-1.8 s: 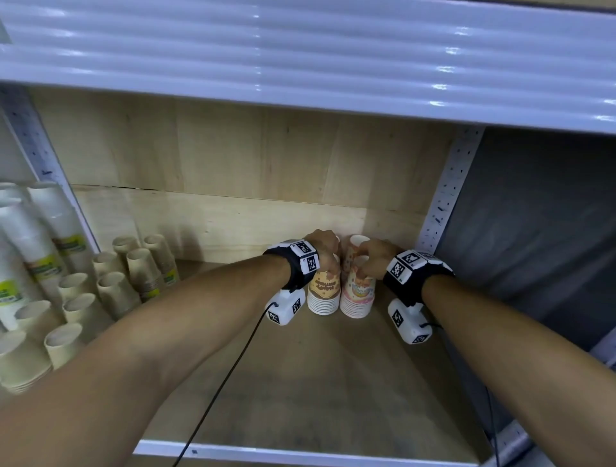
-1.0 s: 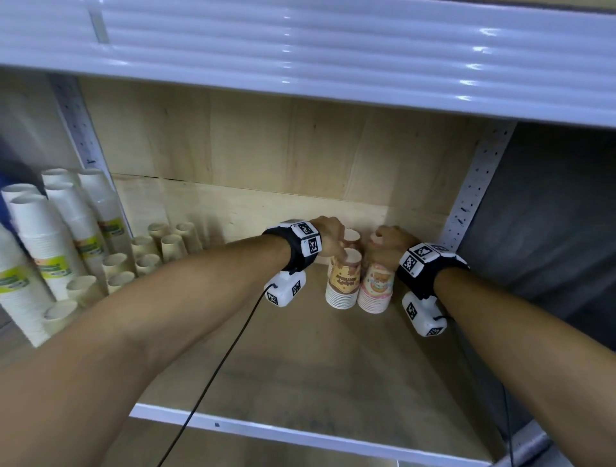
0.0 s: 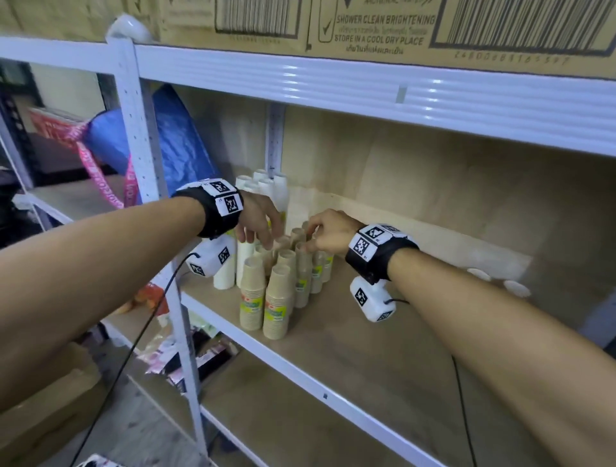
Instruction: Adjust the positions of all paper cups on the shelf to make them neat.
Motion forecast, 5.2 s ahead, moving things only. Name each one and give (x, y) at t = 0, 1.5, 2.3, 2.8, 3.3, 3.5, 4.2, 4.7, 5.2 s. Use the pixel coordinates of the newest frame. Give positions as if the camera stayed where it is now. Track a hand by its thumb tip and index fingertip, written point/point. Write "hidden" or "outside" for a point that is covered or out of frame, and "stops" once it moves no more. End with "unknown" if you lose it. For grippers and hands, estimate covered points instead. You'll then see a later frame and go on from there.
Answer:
brown paper cup stack: (252, 295) (311, 293) (384, 261) (378, 255) (377, 256) (377, 254) (381, 247) (384, 242) (384, 242)
brown paper cup stack: (277, 302) (337, 300) (407, 266) (397, 255) (394, 253) (393, 251) (381, 239) stops
brown paper cup stack: (263, 260) (263, 260) (263, 260) (263, 260) (263, 260) (263, 260) (263, 260) (263, 260) (257, 280)
brown paper cup stack: (287, 270) (287, 270) (287, 270) (287, 270) (287, 270) (287, 270) (287, 270) (287, 270) (279, 286)
left hand: (268, 250)/(275, 240) (323, 268)/(331, 261) (392, 239)/(403, 234) (383, 237)/(393, 235) (386, 233)/(392, 231) (387, 230)/(393, 226) (341, 213)/(345, 205) (271, 219)/(274, 218) (265, 260)/(271, 251)
right hand: (304, 246)/(306, 238) (340, 274)/(340, 262) (423, 250)/(416, 242) (412, 245)/(406, 237) (406, 240)/(405, 240) (409, 243)/(406, 241) (350, 219)/(347, 211) (288, 241)/(286, 238) (276, 264)/(281, 258)

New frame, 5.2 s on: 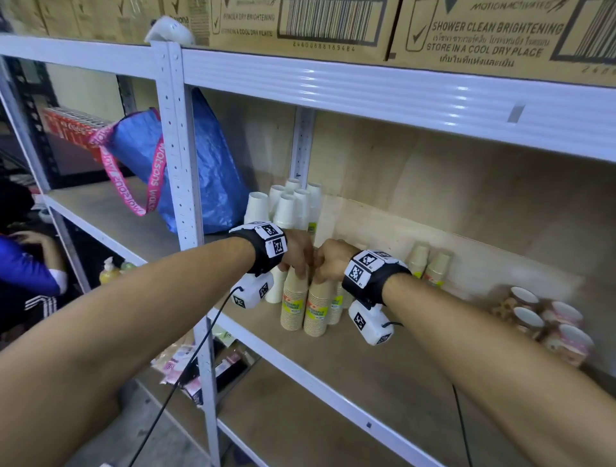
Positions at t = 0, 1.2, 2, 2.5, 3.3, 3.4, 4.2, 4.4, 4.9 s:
brown paper cup stack: (294, 297) (372, 293) (423, 266) (423, 263) (425, 251) stops
brown paper cup stack: (318, 304) (401, 305) (467, 274) (466, 266) (460, 253) stops
brown paper cup stack: hidden (318, 294) (318, 294) (318, 294) (318, 294) (318, 294) (314, 281) (314, 282) (322, 285)
left hand: (303, 276)/(307, 265) (374, 273)/(385, 265) (420, 260)/(426, 253) (421, 262)/(425, 254) (407, 246)/(417, 231) (397, 243)/(406, 228) (323, 255)/(324, 249) (322, 262)/(323, 253) (327, 264)/(333, 260)
right hand: (316, 281)/(320, 273) (401, 287)/(401, 277) (468, 264)/(463, 262) (467, 262)/(463, 260) (445, 245)/(441, 235) (433, 242)/(427, 231) (329, 262)/(334, 256) (326, 273)/(334, 255) (342, 275)/(345, 264)

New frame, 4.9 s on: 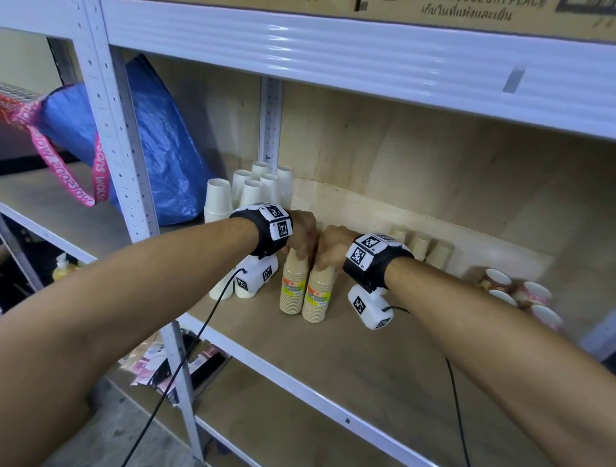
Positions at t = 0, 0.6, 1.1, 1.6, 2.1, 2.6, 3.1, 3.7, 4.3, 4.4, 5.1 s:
brown paper cup stack: (294, 282) (366, 280) (415, 267) (423, 262) (424, 259) (415, 241) stops
brown paper cup stack: (319, 291) (392, 295) (426, 289) (428, 287) (431, 285) (435, 273) (439, 261) stops
brown paper cup stack: hidden (304, 269) (304, 269) (304, 269) (304, 269) (304, 269) (304, 269) (301, 267) (354, 275) (362, 277) (381, 277)
brown paper cup stack: (328, 279) (328, 279) (328, 279) (328, 279) (328, 279) (328, 279) (328, 279) (323, 271) (377, 286) (385, 288) (405, 284)
left hand: (300, 255)/(307, 251) (368, 255)/(376, 248) (412, 253)/(417, 247) (429, 248)/(426, 243) (428, 249)/(427, 239) (375, 218)/(379, 203) (319, 227)/(316, 229) (311, 245)/(311, 239) (365, 253)/(369, 240) (372, 255)/(374, 244) (389, 260)/(391, 253)
right hand: (317, 268)/(320, 255) (393, 275)/(402, 270) (432, 270)/(437, 265) (436, 260)/(436, 257) (429, 258)/(435, 256) (391, 224)/(394, 215) (318, 234)/(330, 230) (322, 249)/(328, 242) (376, 259)/(383, 252) (386, 260)/(393, 257) (408, 262)/(411, 265)

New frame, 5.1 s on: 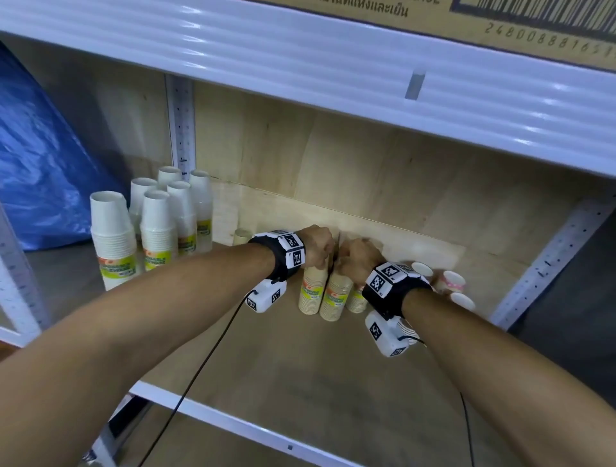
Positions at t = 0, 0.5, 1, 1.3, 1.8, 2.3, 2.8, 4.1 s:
brown paper cup stack: (336, 295) (336, 291) (324, 299) (324, 299) hidden hidden hidden hidden
brown paper cup stack: (242, 237) (242, 237) (242, 237) (242, 237) (238, 270) (261, 291) (312, 306) (333, 305)
brown paper cup stack: (264, 273) (264, 273) (264, 273) (264, 273) (259, 271) (285, 298) (343, 317) (364, 301)
left hand: (322, 266)/(324, 258) (328, 261)/(332, 257) (297, 216)/(293, 205) (262, 229)/(262, 218) (246, 242)/(249, 239) (271, 263)/(277, 250) (322, 281)/(326, 273) (350, 271)/(350, 263)
right hand: (341, 266)/(343, 268) (336, 261)/(340, 261) (307, 225)/(312, 220) (265, 232)/(276, 219) (263, 251)/(263, 243) (287, 272)/(290, 258) (345, 289)/(349, 286) (366, 255)/(369, 256)

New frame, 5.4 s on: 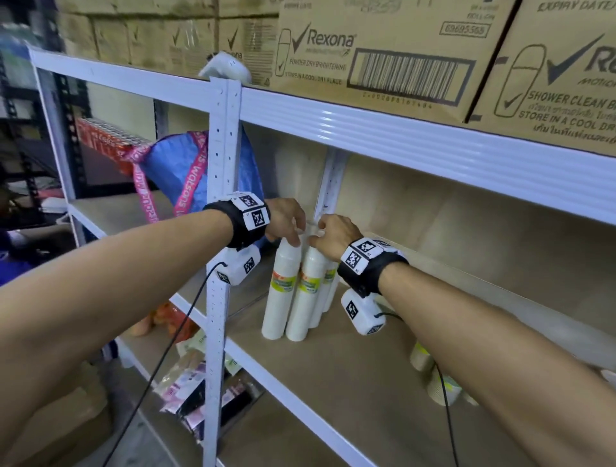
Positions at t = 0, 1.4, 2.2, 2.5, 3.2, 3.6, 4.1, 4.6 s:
tall white paper cup stack: (281, 288) (384, 273) (394, 268) (395, 268) (407, 232) stops
tall white paper cup stack: (306, 292) (406, 281) (413, 276) (413, 277) (428, 244) stops
tall white paper cup stack: (300, 275) (300, 275) (300, 275) (300, 275) (300, 275) (300, 275) (299, 273) (316, 276)
tall white paper cup stack: (321, 299) (321, 299) (321, 299) (321, 299) (321, 299) (321, 299) (320, 281) (338, 283)
left hand: (298, 243)/(301, 233) (404, 235)/(408, 224) (412, 229)/(417, 221) (409, 231)/(417, 220) (393, 212)/(399, 200) (336, 211)/(337, 203) (314, 232)/(319, 222) (336, 232)/(340, 224)
right hand: (312, 237)/(320, 233) (415, 246)/(423, 237) (425, 241)/(423, 241) (427, 246)/(429, 237) (403, 227)/(408, 216) (338, 218)/(350, 210) (326, 233)/(328, 227) (346, 236)/(351, 230)

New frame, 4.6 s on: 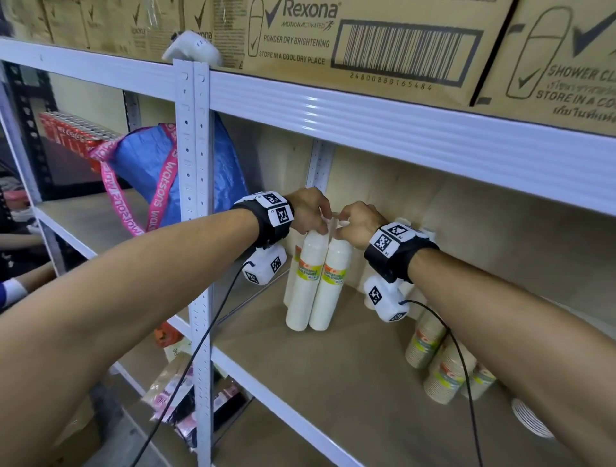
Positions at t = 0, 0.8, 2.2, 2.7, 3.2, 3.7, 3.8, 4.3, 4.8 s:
tall white paper cup stack: (306, 279) (380, 268) (363, 290) (363, 290) (363, 290) (363, 290) hidden hidden hidden
tall white paper cup stack: (330, 284) (402, 280) (388, 290) (388, 290) (388, 290) (388, 290) (388, 290) hidden hidden
tall white paper cup stack: (292, 279) (292, 279) (292, 279) (292, 279) (300, 262) (336, 280) (346, 280) (371, 283) (371, 283)
tall white paper cup stack: (328, 269) (328, 269) (328, 269) (328, 269) (322, 269) (361, 288) (371, 289) (393, 295) (392, 296)
left hand: (326, 230)/(329, 220) (393, 233)/(399, 224) (371, 201)/(376, 186) (319, 217)/(321, 199) (318, 227)/(320, 214) (358, 233)/(364, 221) (369, 234)/(374, 223) (393, 241)/(398, 229) (392, 243)/(398, 228)
right hand: (336, 234)/(341, 227) (406, 243)/(414, 236) (376, 211)/(381, 201) (325, 221)/(334, 200) (336, 229)/(331, 218) (370, 240)/(370, 226) (380, 241)/(381, 228) (405, 249)/(409, 237) (403, 249)/(404, 242)

